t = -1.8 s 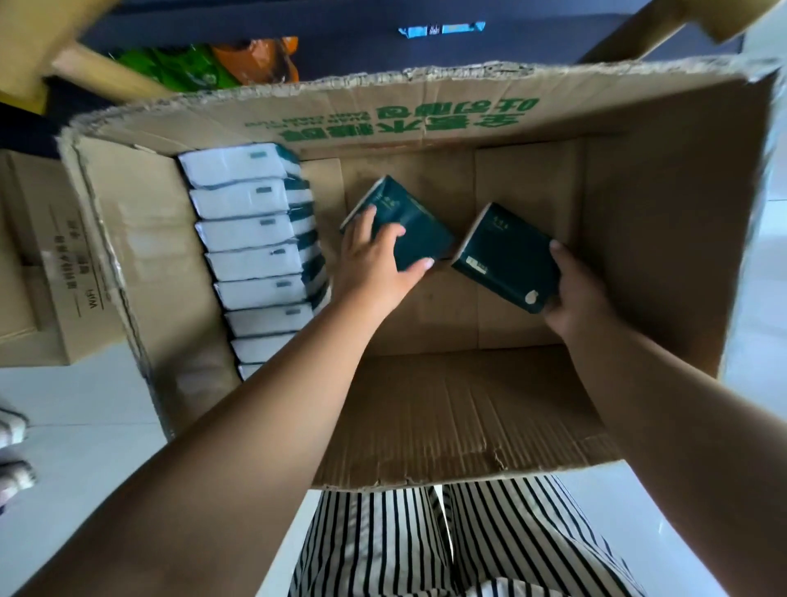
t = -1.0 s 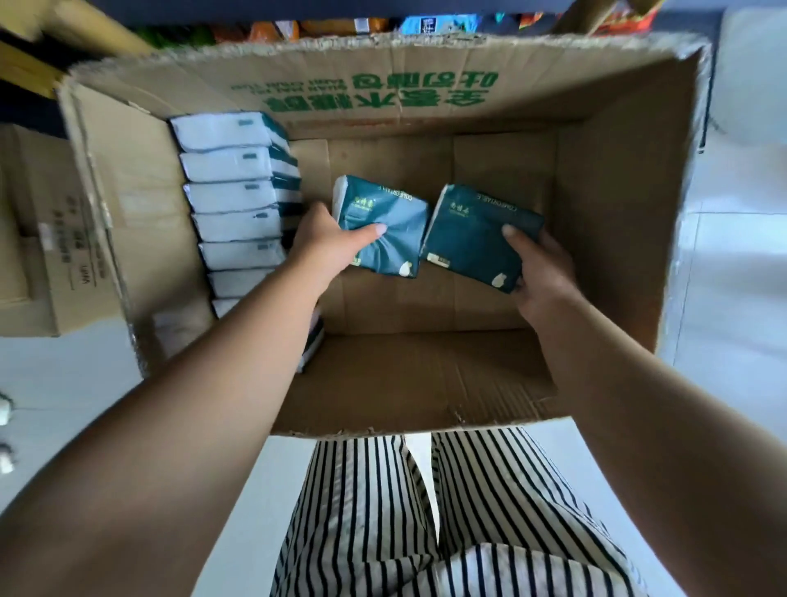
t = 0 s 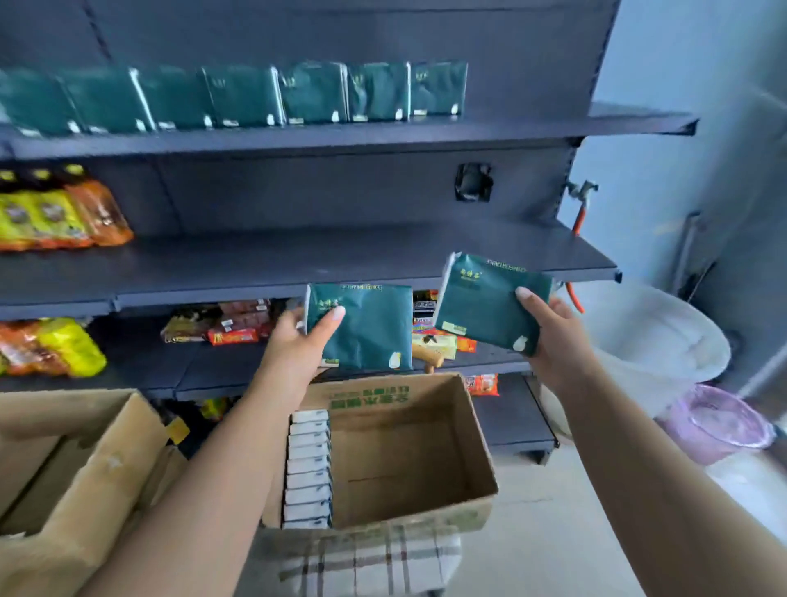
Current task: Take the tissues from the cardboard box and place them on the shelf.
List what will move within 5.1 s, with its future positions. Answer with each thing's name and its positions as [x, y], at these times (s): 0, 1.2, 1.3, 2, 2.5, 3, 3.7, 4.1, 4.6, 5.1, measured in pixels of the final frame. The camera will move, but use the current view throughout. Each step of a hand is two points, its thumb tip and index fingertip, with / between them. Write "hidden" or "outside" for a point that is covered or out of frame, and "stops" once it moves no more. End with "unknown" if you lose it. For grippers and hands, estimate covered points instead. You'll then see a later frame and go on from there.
green tissue pack: [359, 326] [504, 143] [484, 126] [400, 124] [396, 118] [447, 91] [455, 90] [438, 87] [460, 83] [460, 83]
green tissue pack: [492, 303] [597, 105] [564, 77] [454, 89] [435, 90] [461, 52] hidden hidden hidden hidden
left hand: [345, 298]/[330, 307] [492, 124]/[485, 122] [473, 106]/[467, 104] [398, 101]/[385, 103] [393, 97]/[386, 97] [440, 70]/[422, 76] [417, 113]/[403, 112] [425, 118]/[406, 123] [443, 112]/[437, 116] [500, 237]/[483, 254]
right hand: [514, 290]/[506, 285] [614, 89]/[609, 88] [581, 60]/[574, 60] [462, 73]/[478, 74] [446, 72]/[463, 67] [468, 54]/[466, 51] [464, 84]/[475, 62] [444, 84]/[458, 61] [487, 88]/[491, 81] [551, 243]/[544, 236]

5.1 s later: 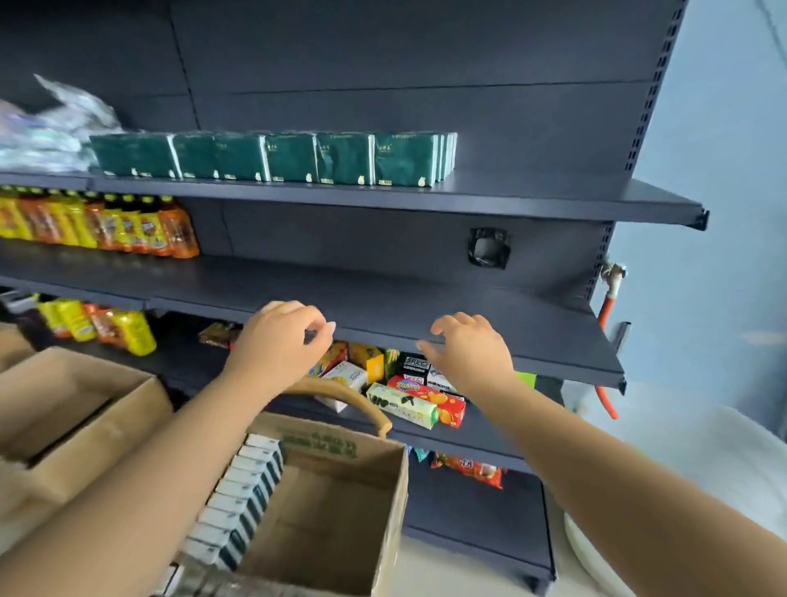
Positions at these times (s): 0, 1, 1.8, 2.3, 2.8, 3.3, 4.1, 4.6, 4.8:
green tissue pack: [203, 553] [203, 553] [203, 553] [199, 557] [253, 555] [273, 563] [329, 547] [346, 542] [347, 540]
green tissue pack: [211, 535] [211, 535] [211, 535] [211, 535] [211, 535] [211, 535] [311, 522] [338, 506] [340, 509]
left hand: [330, 316]/[318, 330] [114, 509]/[107, 523] [180, 511]/[169, 510] [176, 511]/[165, 512] [183, 504]/[166, 512] [218, 497]/[211, 486] [307, 501]/[298, 513] [328, 505]/[320, 506] [333, 488]/[321, 497]
right hand: [417, 333]/[432, 323] [199, 521]/[219, 541] [197, 547]/[225, 572] [205, 553]/[217, 568] [268, 553]/[276, 550] [280, 546]/[283, 555] [352, 535]/[347, 546] [371, 535]/[376, 550] [361, 521]/[376, 549]

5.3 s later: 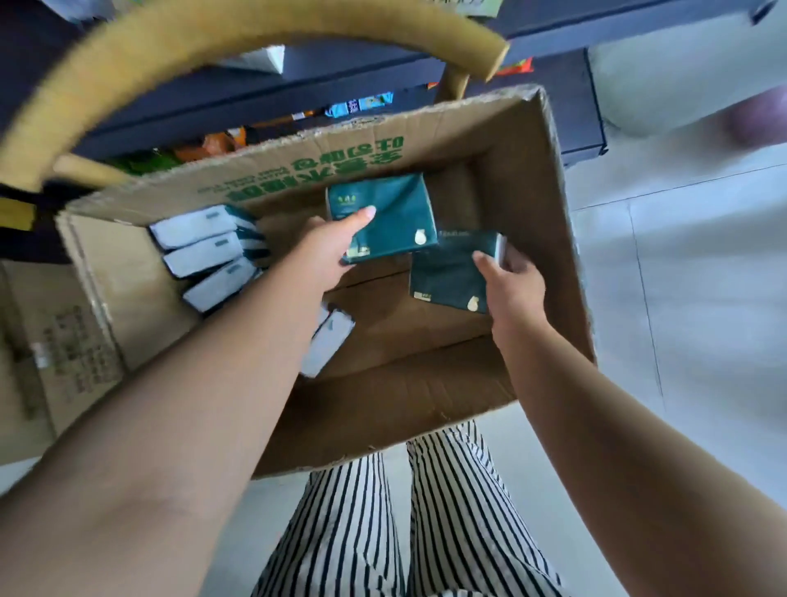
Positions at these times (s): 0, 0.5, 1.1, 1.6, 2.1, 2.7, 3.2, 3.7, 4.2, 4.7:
green tissue pack: [455, 271] outside hidden hidden hidden hidden hidden hidden hidden hidden
green tissue pack: [381, 217] [452, 104] hidden hidden hidden hidden hidden hidden hidden hidden
left hand: [376, 205]/[348, 217] [441, 49]/[386, 46] unknown
right hand: [478, 248]/[493, 243] outside unknown

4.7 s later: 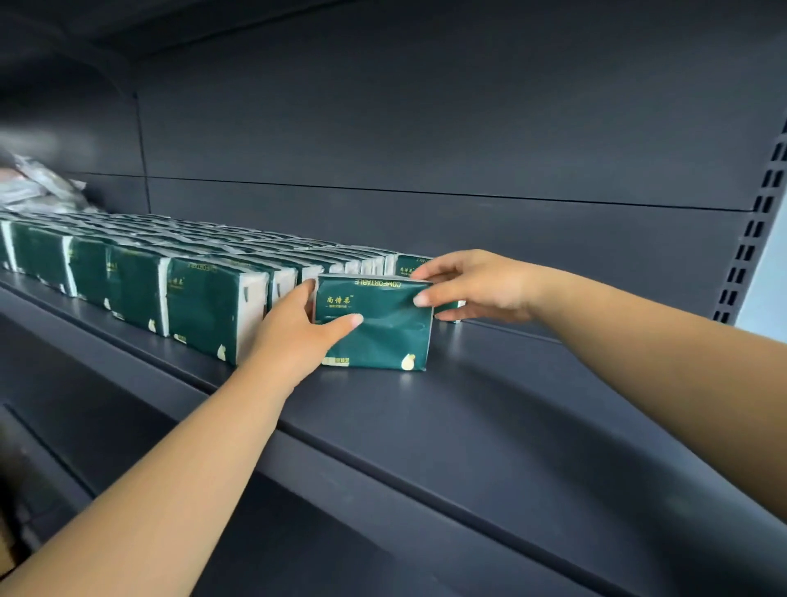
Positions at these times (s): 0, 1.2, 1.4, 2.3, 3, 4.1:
green tissue pack: [374, 324] [420, 290] stops
left hand: [359, 313]/[351, 292] [374, 343]/[374, 343] [362, 334]/[361, 341] unknown
right hand: [412, 301]/[409, 287] [453, 274]/[476, 260] [460, 283]/[481, 284] unknown

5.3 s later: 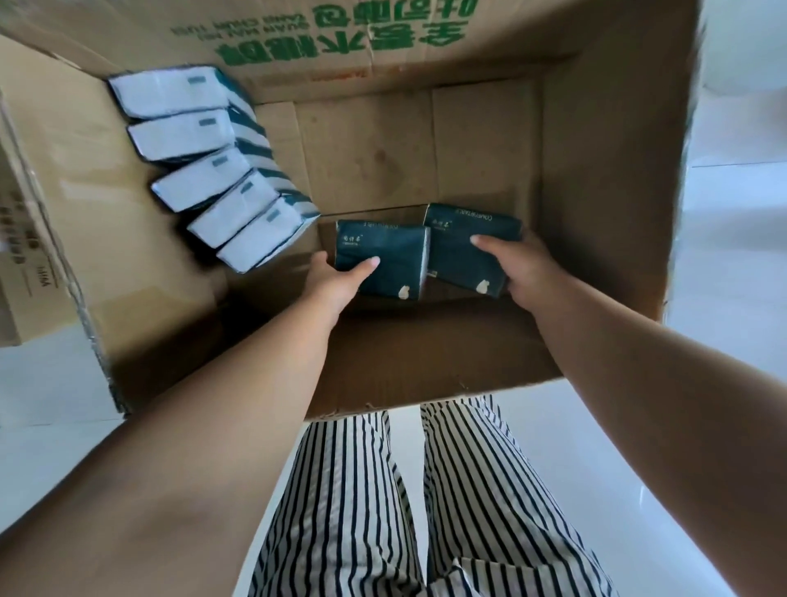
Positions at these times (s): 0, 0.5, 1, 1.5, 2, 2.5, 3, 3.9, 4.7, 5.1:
green tissue pack: [471, 250] [501, 225] [602, 296] outside hidden hidden hidden hidden hidden hidden
green tissue pack: [381, 260] [397, 214] [262, 370] outside hidden hidden hidden hidden hidden hidden
left hand: [374, 255]/[331, 251] [368, 235]/[367, 227] [203, 446]/[224, 411] outside unknown
right hand: [463, 235]/[480, 226] [498, 200]/[501, 190] [677, 268]/[631, 225] outside unknown

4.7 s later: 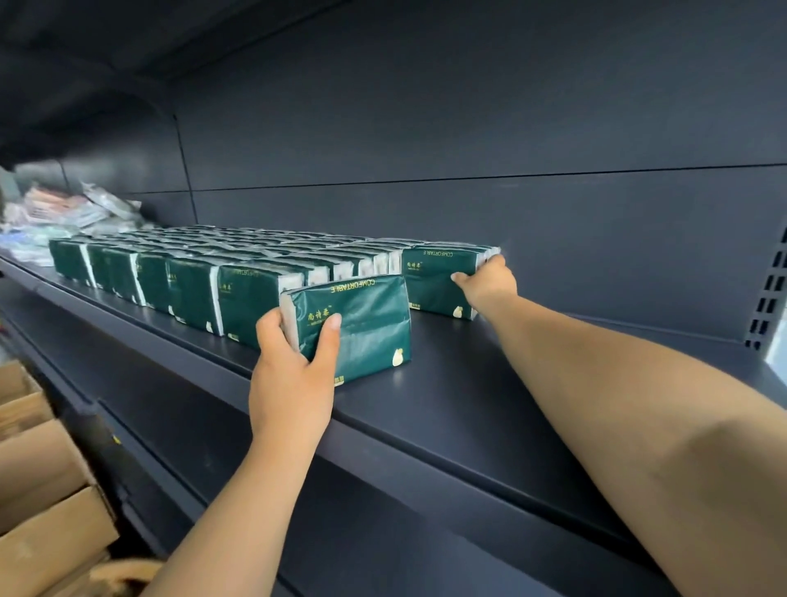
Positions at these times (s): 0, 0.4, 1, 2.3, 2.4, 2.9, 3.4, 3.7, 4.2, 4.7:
green tissue pack: [441, 282] [422, 276] [422, 276] hidden hidden hidden hidden hidden hidden hidden
green tissue pack: [349, 330] [362, 326] [438, 313] [425, 288] [425, 288] [425, 288] [425, 288] [425, 288] hidden hidden
left hand: [329, 313]/[291, 305] [333, 309]/[291, 286] [364, 323]/[358, 333] [313, 378]/[321, 385] [276, 426]/[287, 429] unknown
right hand: [457, 269]/[488, 264] [448, 206]/[475, 217] [460, 297]/[471, 266] [448, 348]/[473, 349] [398, 415]/[428, 406] unknown

